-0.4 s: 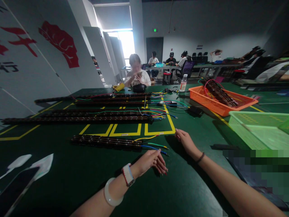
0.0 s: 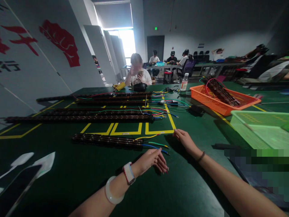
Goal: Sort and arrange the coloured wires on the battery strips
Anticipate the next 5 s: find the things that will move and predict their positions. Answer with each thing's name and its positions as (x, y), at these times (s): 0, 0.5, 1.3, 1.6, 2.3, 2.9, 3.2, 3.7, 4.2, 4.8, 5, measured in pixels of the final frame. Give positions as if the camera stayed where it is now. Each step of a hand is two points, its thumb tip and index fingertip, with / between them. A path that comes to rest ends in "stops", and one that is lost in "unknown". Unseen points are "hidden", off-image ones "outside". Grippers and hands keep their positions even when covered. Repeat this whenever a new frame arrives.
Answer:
left hand: (161, 147)/(165, 161) (162, 149)/(165, 162) (166, 161)/(165, 176) (165, 159)/(165, 174) (151, 140)/(161, 144) (151, 141)/(153, 142) (151, 142)/(155, 144) (152, 142)/(160, 142) (150, 139)/(158, 143) (152, 140)/(158, 144) (153, 141)/(159, 144)
right hand: (174, 130)/(174, 137) (170, 130)/(169, 135) (152, 148)/(150, 141) (150, 149)/(155, 148) (153, 145)/(156, 146) (153, 151)/(149, 146) (156, 147)/(156, 146) (160, 154)/(162, 153) (165, 145)/(166, 146) (162, 135)/(162, 135) (161, 134)/(161, 134)

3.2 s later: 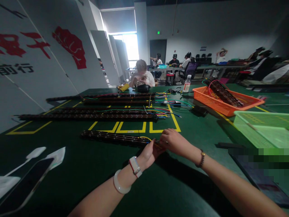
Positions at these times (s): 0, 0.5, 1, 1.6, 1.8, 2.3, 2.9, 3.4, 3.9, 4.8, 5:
right hand: (161, 143)/(161, 142) (164, 151)/(166, 149) (169, 142)/(170, 143) (166, 133)/(166, 133) (165, 132)/(165, 132) (170, 142)/(174, 144) (170, 144)/(174, 147) (168, 140)/(173, 140) (166, 138)/(171, 138) (166, 149)/(173, 156) (167, 150)/(174, 158)

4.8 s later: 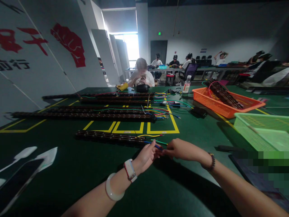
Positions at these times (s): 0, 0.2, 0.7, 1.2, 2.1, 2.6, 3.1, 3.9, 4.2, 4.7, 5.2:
short dark battery strip bundle with coloured wires: (112, 138) (112, 138) (113, 139) (112, 139) (112, 138) (113, 139) (117, 127) (122, 126) stops
long dark battery strip bundle with white tie: (115, 102) (115, 102) (115, 102) (115, 102) (115, 102) (115, 102) (115, 102) (115, 102) (116, 104) (111, 102) (100, 119)
left hand: (155, 140)/(161, 147) (155, 140)/(161, 147) (166, 149)/(168, 162) (166, 150)/(166, 164) (168, 151)/(167, 164) (174, 171)/(168, 181) (174, 171)/(167, 180) (171, 168)/(165, 178) (169, 168)/(166, 178) (169, 162)/(168, 172) (100, 129)/(114, 123)
right hand: (163, 152)/(171, 159) (164, 153)/(172, 161) (167, 147)/(171, 152) (165, 141)/(170, 146) (164, 137)/(164, 136) (146, 147)/(147, 135) (145, 130)/(148, 125) (153, 109)/(156, 110) (153, 109)/(156, 109) (149, 94)/(155, 99) (137, 122)/(143, 126)

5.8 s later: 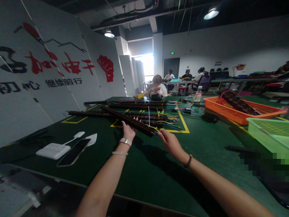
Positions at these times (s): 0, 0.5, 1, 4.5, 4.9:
long dark battery strip bundle with white tie: (126, 119) (115, 127) (116, 127) (121, 131) (120, 131)
left hand: (122, 121)/(133, 117) (121, 126)/(129, 123) (125, 122)/(122, 123) unknown
right hand: (158, 133)/(159, 137) (160, 133)/(160, 137) (161, 131)/(163, 137) (165, 146)/(165, 146) (165, 147)/(168, 148)

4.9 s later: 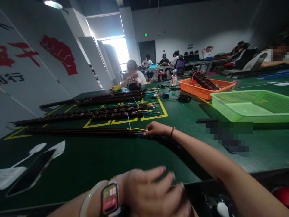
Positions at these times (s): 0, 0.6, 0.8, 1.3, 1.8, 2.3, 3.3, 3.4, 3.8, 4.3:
long dark battery strip bundle with white tie: (86, 132) (83, 131) (82, 130) (79, 131) (80, 131) stops
right hand: (144, 135)/(148, 135) (148, 132)/(150, 133) (148, 134)/(150, 134) (148, 136)/(146, 134) (152, 137)/(154, 134) (153, 136)/(156, 136) (155, 122)/(156, 122) (155, 123)/(156, 124) (157, 124)/(157, 125) (156, 133)/(162, 133)

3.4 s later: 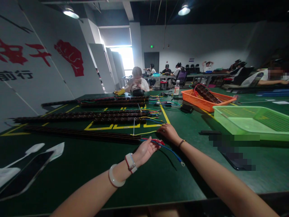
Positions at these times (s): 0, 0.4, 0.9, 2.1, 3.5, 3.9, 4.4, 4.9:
left hand: (152, 137)/(157, 140) (152, 136)/(158, 139) (152, 136)/(158, 138) (152, 136)/(157, 140) (158, 140)/(161, 147) (159, 140)/(162, 148) (157, 140)/(162, 146) (151, 134)/(160, 138)
right hand: (158, 131)/(159, 132) (161, 133)/(161, 134) (160, 142)/(166, 142) (160, 132)/(168, 139) (161, 144)/(170, 147) (163, 129)/(164, 131) (151, 138)/(155, 141) (152, 138)/(156, 140)

